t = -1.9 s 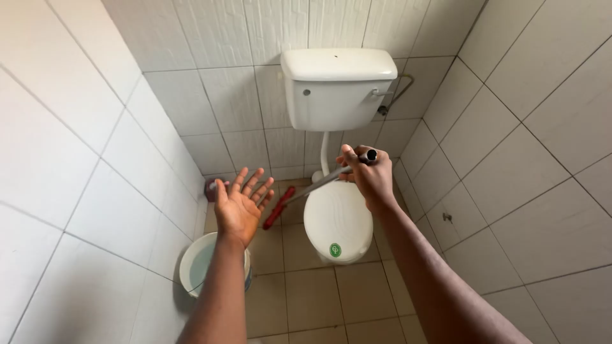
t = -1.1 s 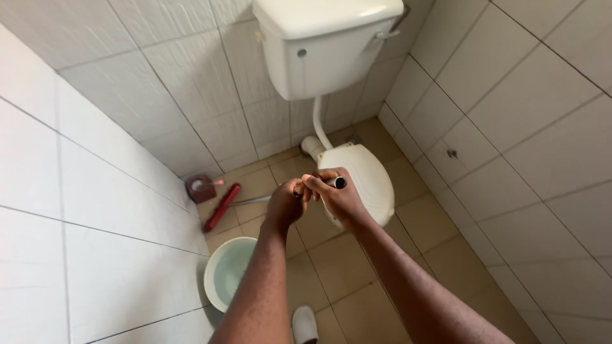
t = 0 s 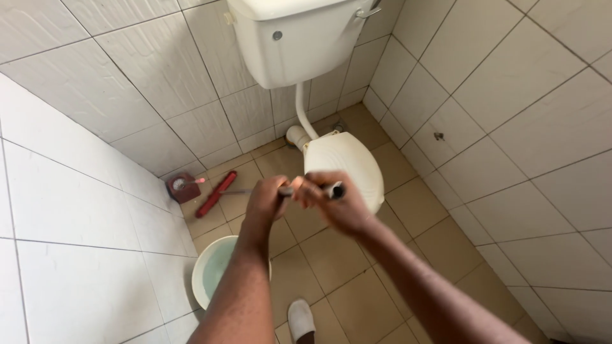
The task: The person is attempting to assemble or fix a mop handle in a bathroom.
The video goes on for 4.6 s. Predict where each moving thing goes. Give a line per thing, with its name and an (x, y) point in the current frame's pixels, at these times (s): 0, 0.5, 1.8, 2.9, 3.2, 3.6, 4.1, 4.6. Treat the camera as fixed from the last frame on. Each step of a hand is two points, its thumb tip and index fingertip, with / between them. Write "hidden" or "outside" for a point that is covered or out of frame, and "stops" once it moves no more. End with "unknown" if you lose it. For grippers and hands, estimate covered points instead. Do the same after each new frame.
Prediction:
mop with red head and metal handle: (268, 191) (260, 192) (326, 164) (310, 171) (318, 170) (290, 164) (245, 184) (286, 167)
left hand: (287, 192)/(291, 191) (289, 195)/(287, 190) (339, 167)/(341, 161) (318, 172)/(319, 171) (325, 179)/(319, 177) (304, 161)/(307, 141) (250, 188)/(250, 178) (304, 167)/(297, 181)
right hand: (302, 181)/(302, 198) (290, 198)/(294, 190) (338, 127)/(357, 147) (323, 158)/(324, 171) (329, 141)/(339, 139) (277, 127)/(285, 143) (237, 169)/(246, 184) (269, 119)/(281, 122)

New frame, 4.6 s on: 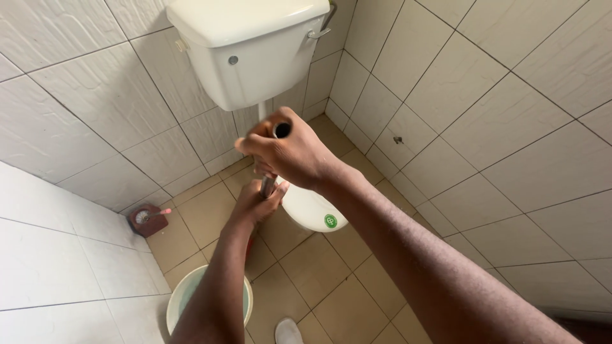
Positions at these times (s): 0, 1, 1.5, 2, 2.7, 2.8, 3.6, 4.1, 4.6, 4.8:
mop with red head and metal handle: (267, 186) (277, 203) (309, 194) (230, 190) (238, 178) (246, 163) (286, 173) (293, 215) (324, 239) (332, 237)
left hand: (285, 184)/(279, 199) (289, 208)/(286, 206) (318, 192)/(317, 197) (252, 169)/(247, 151) (264, 174)/(262, 175) (261, 163)/(263, 169) (300, 166)/(300, 165) (319, 205)/(318, 176) (329, 238)/(322, 219) (334, 232)/(328, 215)
right hand: (243, 141)/(256, 142) (280, 177)/(302, 196) (300, 157)/(324, 173) (200, 166)/(205, 173) (224, 139)/(236, 147) (222, 123)/(237, 131) (270, 152)/(282, 151) (290, 198)/(291, 196) (317, 215)/(318, 200) (329, 214)/(326, 208)

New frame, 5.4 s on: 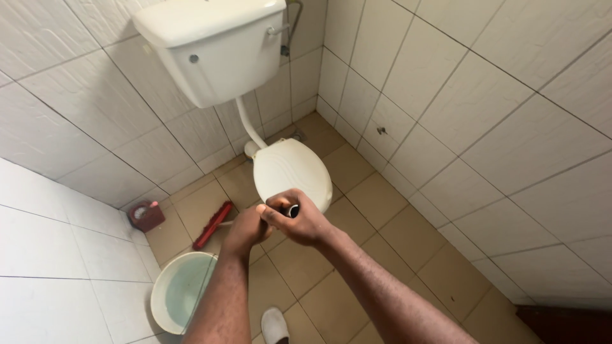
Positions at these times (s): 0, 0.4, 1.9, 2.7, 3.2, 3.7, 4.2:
mop with red head and metal handle: (241, 221) (307, 232) (329, 221) (472, 262) (446, 270) (342, 299) (413, 272)
left hand: (275, 215)/(271, 217) (329, 234)/(325, 219) (327, 233)/(322, 231) (443, 257)/(441, 258) (403, 264)/(401, 253) (339, 291)/(333, 290) (410, 271)/(396, 277)
right hand: (259, 213)/(270, 224) (323, 219)/(326, 228) (375, 208)/(393, 218) (574, 249)/(604, 266) (542, 320)/(543, 318) outside/(417, 340) (478, 276)/(500, 281)

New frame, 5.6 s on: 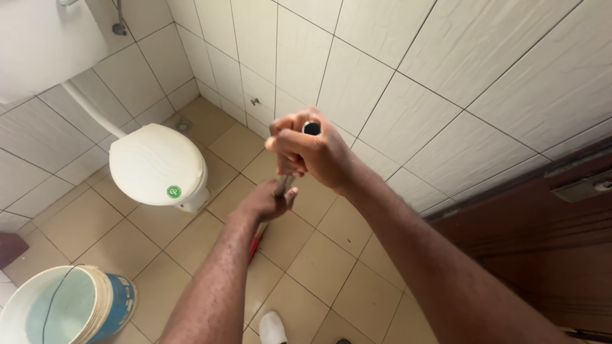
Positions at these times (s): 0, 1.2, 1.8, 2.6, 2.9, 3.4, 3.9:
mop with red head and metal handle: (281, 189) (340, 171) (290, 109) (318, 98) (319, 68) (242, 40) (189, 43)
left hand: (295, 191)/(287, 200) (353, 179)/(354, 184) (293, 120)/(297, 127) (326, 115)/(322, 125) (320, 85)/(315, 95) (248, 63)/(252, 65) (196, 61)/(198, 59)
right hand: (278, 147)/(308, 156) (347, 135)/(368, 145) (280, 61)/(302, 86) (322, 65)/(343, 75) (322, 21)/(344, 35) outside/(261, 23) (190, 24)/(204, 32)

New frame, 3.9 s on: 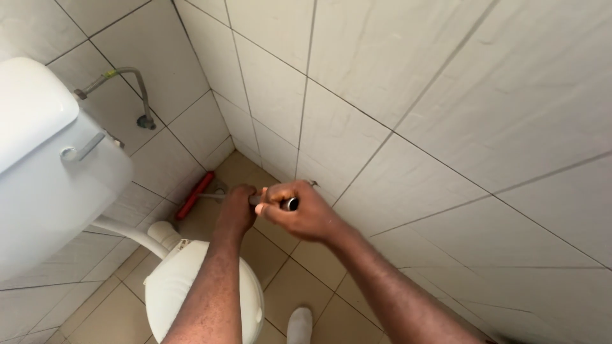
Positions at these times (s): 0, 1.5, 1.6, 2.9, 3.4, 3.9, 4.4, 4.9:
mop with red head and metal handle: (251, 200) (275, 173) (286, 180) (242, 210) (310, 181) (276, 164) (298, 187) (379, 190)
left hand: (255, 198)/(257, 191) (285, 176)/(284, 175) (294, 184)/(296, 182) (250, 218)/(256, 210) (314, 188)/(323, 188) (282, 174)/(280, 169) (304, 192)/(309, 187) (366, 198)/(377, 206)
right hand: (261, 210)/(282, 219) (284, 174)/(308, 186) (303, 180)/(322, 196) (253, 214)/(275, 222) (330, 164)/(349, 182) (278, 141)/(296, 167) (314, 180)/(330, 201) (413, 163)/(431, 190)

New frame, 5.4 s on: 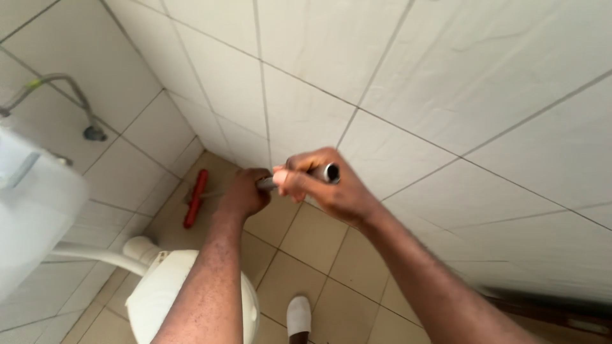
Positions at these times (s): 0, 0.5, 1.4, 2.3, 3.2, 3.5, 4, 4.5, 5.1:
mop with red head and metal handle: (262, 183) (235, 207) (228, 177) (399, 210) (287, 182) (293, 176) (280, 152) (223, 163) (264, 171)
left hand: (264, 192)/(271, 179) (242, 215)/(250, 203) (242, 179)/(244, 167) (389, 210)/(390, 213) (290, 183)/(292, 176) (301, 185)/(306, 180) (294, 161)/(287, 167) (240, 165)/(232, 157) (281, 188)/(279, 178)
right hand: (281, 174)/(302, 198) (249, 218)/(267, 227) (229, 163)/(256, 187) (450, 180)/(485, 214) (303, 174)/(321, 200) (315, 147)/(321, 181) (275, 91)/(306, 129) (222, 153)/(234, 178) (273, 151)/(296, 182)

